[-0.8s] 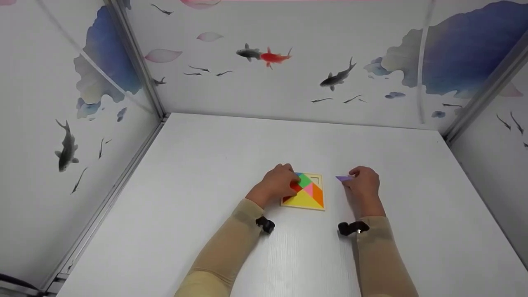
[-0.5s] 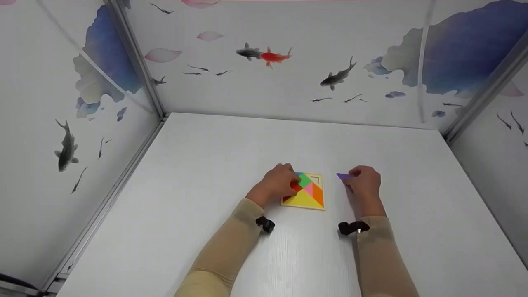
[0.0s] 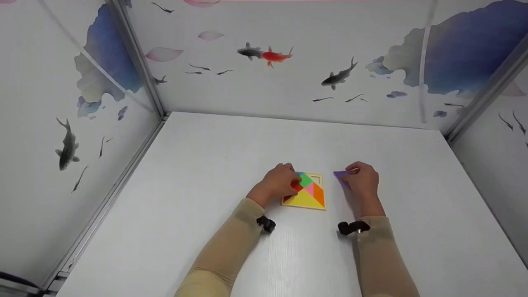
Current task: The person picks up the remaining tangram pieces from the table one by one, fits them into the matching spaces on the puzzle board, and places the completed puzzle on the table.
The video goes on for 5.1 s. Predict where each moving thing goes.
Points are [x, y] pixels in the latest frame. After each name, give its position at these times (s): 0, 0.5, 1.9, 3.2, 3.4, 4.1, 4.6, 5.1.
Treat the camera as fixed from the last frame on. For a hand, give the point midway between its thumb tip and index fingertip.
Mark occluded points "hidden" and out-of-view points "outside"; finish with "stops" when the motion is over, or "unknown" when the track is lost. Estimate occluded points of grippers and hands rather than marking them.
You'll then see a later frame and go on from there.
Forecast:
purple triangular tangram piece: [342, 175] [332, 173] [318, 177] stops
right hand: [347, 173] [338, 169] [323, 172] [320, 174] stops

